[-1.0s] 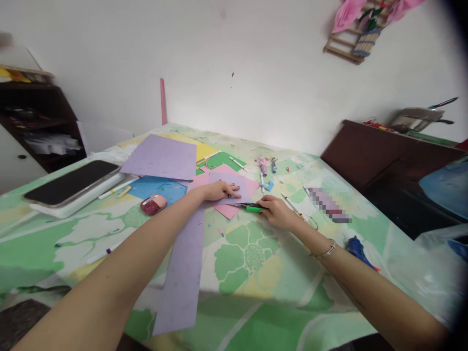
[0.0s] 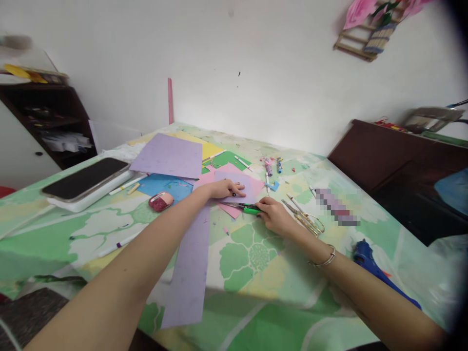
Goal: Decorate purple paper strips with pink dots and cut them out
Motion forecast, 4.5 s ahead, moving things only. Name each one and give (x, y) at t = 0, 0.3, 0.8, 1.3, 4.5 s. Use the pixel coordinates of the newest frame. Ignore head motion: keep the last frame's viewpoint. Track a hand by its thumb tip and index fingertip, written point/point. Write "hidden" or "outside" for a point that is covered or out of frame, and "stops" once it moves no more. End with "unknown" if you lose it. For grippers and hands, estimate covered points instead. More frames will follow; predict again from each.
green utility knife: (251, 211) (247, 210) (244, 209) (242, 210) (307, 227)
right hand: (259, 213)/(254, 212) (254, 212)/(250, 213) (252, 211)/(248, 212) (249, 212)/(246, 213) (244, 195)/(256, 184)

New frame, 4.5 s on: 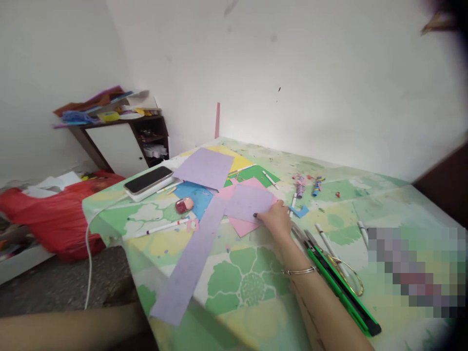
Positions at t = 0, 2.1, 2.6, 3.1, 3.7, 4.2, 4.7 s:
small purple paper sheet: (249, 202) (236, 217) (228, 237) (226, 232) (225, 233) (228, 227) (230, 225)
right hand: (258, 214)/(276, 205) (264, 213)/(261, 211) (248, 259)/(243, 259) (253, 250)/(246, 252) (251, 253)/(244, 253) (241, 246)/(233, 248) (237, 237)/(240, 232)

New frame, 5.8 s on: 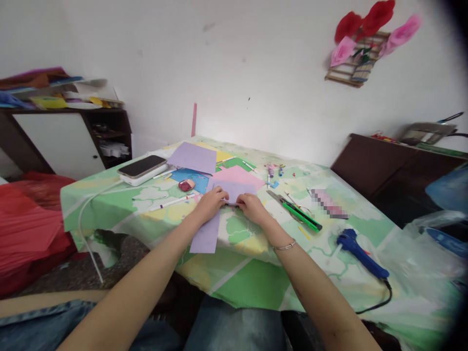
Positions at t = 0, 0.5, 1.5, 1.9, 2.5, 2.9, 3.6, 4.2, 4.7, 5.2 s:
left hand: (229, 203)/(228, 198) (229, 204)/(229, 198) (229, 206)/(228, 200) (228, 204)/(227, 199) (226, 197)/(224, 193) (224, 195)/(223, 192) (218, 198)/(218, 196) (215, 196)/(215, 193) stops
right hand: (241, 204)/(236, 205) (242, 202)/(235, 203) (238, 201)/(238, 202) (241, 205)/(239, 203) (242, 202)/(240, 202) (243, 201)/(242, 203) (249, 205)/(246, 200) stops

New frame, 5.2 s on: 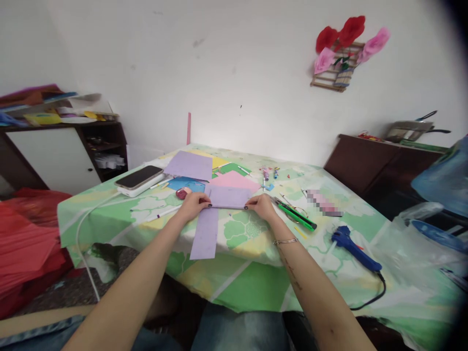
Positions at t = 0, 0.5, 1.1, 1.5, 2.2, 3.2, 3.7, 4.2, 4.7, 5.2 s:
small purple paper sheet: (229, 198) (229, 198) (228, 198) (229, 198) (227, 192) (228, 187) (231, 192) (233, 193) (240, 200) (242, 205)
left hand: (211, 203)/(210, 199) (211, 203)/(210, 200) (212, 202)/(210, 198) (211, 203)/(210, 199) (211, 199)/(209, 195) (214, 199)/(214, 197) (221, 209)/(217, 203) (225, 210)/(224, 206) (240, 201)/(231, 202) (242, 206)/(234, 196)
right hand: (247, 206)/(245, 206) (247, 207)/(245, 206) (247, 208)/(245, 206) (246, 207)/(246, 207) (245, 204)/(247, 200) (244, 202)/(242, 198) (243, 203)/(242, 203) (242, 207)/(241, 203) (251, 194)/(254, 181) (251, 192)/(255, 189)

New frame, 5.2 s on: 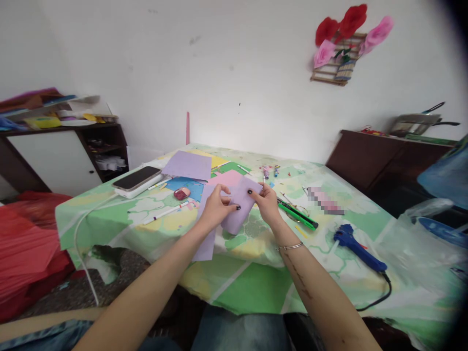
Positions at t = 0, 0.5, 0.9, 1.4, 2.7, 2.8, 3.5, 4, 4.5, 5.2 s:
green utility knife: (295, 214) (295, 214) (295, 214) (295, 214) (295, 214) (295, 214) (285, 207) (281, 199) (265, 219) (265, 219)
small purple paper sheet: (240, 205) (243, 206) (242, 205) (238, 202) (225, 194) (224, 193) (216, 192) (216, 187) (221, 196) (246, 199)
left hand: (239, 206)/(231, 196) (239, 202)/(239, 203) (238, 203)/(236, 206) (233, 200)/(231, 203) (218, 194)/(217, 194) (218, 194)/(216, 194) (214, 189)/(217, 188) (215, 187)/(217, 187) (219, 200)/(219, 198) (241, 202)/(239, 202)
right hand: (249, 191)/(254, 188) (250, 190)/(255, 187) (256, 185)/(255, 193) (248, 192)/(247, 196) (233, 210)/(236, 211) (233, 209)/(236, 210) (279, 211)/(282, 203) (286, 208)/(288, 203) (242, 217)/(238, 215) (254, 205)/(256, 220)

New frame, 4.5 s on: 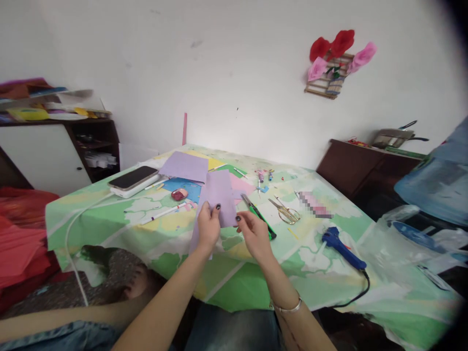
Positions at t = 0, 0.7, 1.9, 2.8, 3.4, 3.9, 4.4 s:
green utility knife: (258, 216) (258, 216) (258, 216) (258, 216) (256, 214) (266, 227) (268, 233)
small purple paper sheet: (220, 198) (244, 201) (247, 217) (232, 210) (212, 204) (203, 191) (205, 193)
left hand: (218, 201)/(218, 200) (239, 204)/(237, 204) (250, 224)/(249, 216) (236, 209)/(235, 207) (223, 202)/(218, 196) (202, 181)/(205, 181) (202, 182)/(205, 182)
right hand: (240, 218)/(236, 217) (252, 207)/(253, 221) (267, 191)/(269, 205) (242, 215)/(241, 223) (259, 222)/(259, 218) (269, 233)/(273, 242) (274, 240)/(278, 253)

